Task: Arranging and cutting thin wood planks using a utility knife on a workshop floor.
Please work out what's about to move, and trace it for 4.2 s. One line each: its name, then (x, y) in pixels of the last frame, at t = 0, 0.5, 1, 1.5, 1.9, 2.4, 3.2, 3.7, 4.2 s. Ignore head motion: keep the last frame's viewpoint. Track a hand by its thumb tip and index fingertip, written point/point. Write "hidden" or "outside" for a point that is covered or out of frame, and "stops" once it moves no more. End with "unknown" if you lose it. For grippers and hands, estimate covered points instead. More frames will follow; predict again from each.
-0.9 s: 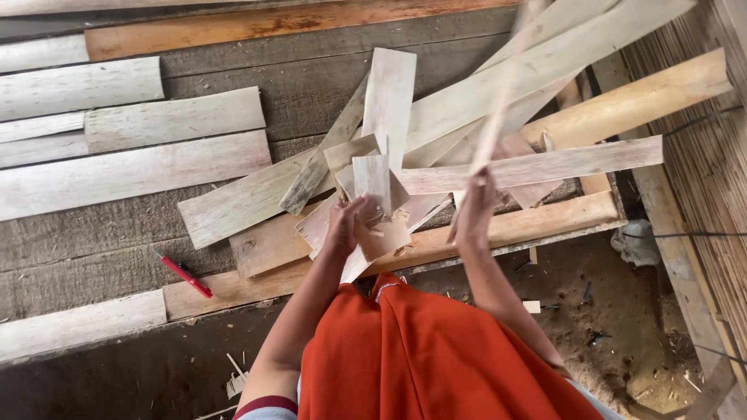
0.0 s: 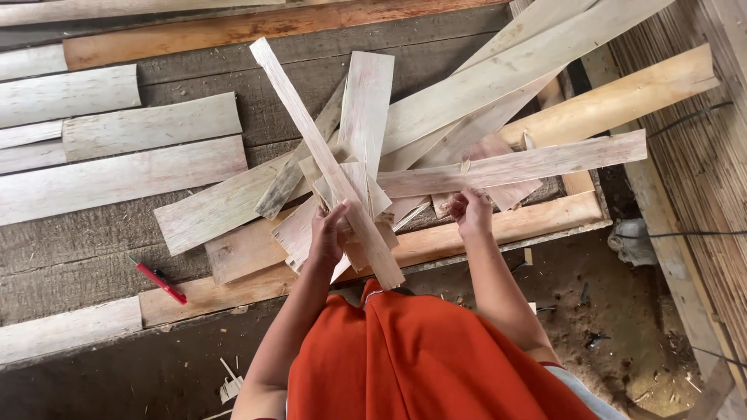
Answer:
bundle of wood veneer scraps: (354, 210) (380, 207) (399, 187) (387, 193) (378, 189) (377, 202) (416, 206) (468, 198) (461, 199)
long narrow wood strip: (327, 163) (347, 161) (382, 145) (367, 143) (354, 142) (345, 151) (394, 134) (441, 131) (423, 147)
long pinkish wood plank: (511, 166) (474, 89) stops
short wide pinkish veneer piece: (502, 171) (508, 158) (488, 167) (459, 184) (463, 148) (367, 148) (416, 155) (472, 147) (451, 151)
rough brown-edged veneer piece: (449, 203) (449, 203) (448, 181) (510, 165) (551, 155) (415, 218) (436, 229) (481, 221) (475, 219)
small square veneer scrap: hidden (544, 166) (544, 166) (544, 166) (544, 166) (544, 166) (493, 220) (547, 174) (485, 172)
small curled wood chip: (528, 141) (528, 141) (528, 141) (528, 141) (528, 141) (528, 141) (528, 141) (528, 141) (513, 147)
left hand: (351, 199)/(339, 199) (372, 193)/(359, 196) (405, 186)/(389, 186) (392, 185)/(378, 187) (385, 183)/(370, 181) (363, 183)/(359, 182) (420, 186)/(401, 177) (466, 181)/(448, 176) (448, 184)/(434, 182)
right hand: (468, 188)/(467, 192) (497, 177)/(515, 163) (490, 179)/(503, 166) (471, 185)/(474, 173) (488, 156)/(485, 136) (383, 168)/(395, 140) (482, 217)/(491, 195) (532, 176)/(534, 170) (508, 157)/(516, 141)

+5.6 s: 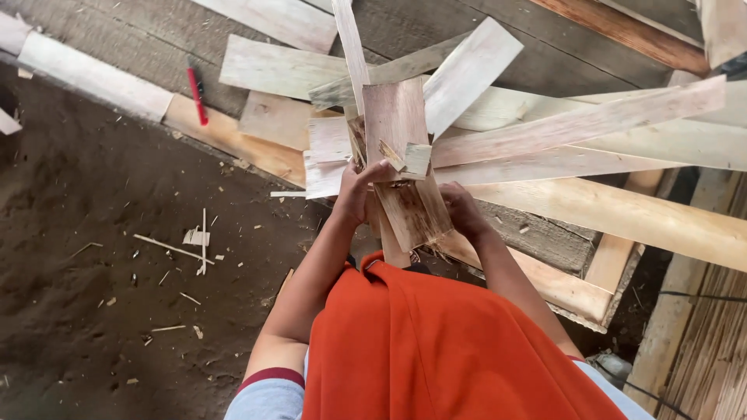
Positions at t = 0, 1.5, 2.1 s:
bundle of wood veneer scraps: (399, 187) (355, 167) (323, 177)
long narrow wood strip: (364, 111) (300, 101) (281, 122)
short wide pinkish veneer piece: (396, 123) (334, 104) (314, 123)
rough brown-edged veneer piece: (414, 213) (377, 188) hidden
small square veneer scrap: (416, 161) (358, 138) (329, 169)
small curled wood chip: (391, 155) (343, 138) hidden
thin wood sliver: hidden (407, 48) (258, 113)
left hand: (386, 165)/(374, 154) (337, 149)/(325, 141) (321, 170)/(304, 157)
right hand: (430, 205)/(429, 202) (463, 149)/(465, 139) (334, 189)/(334, 174)

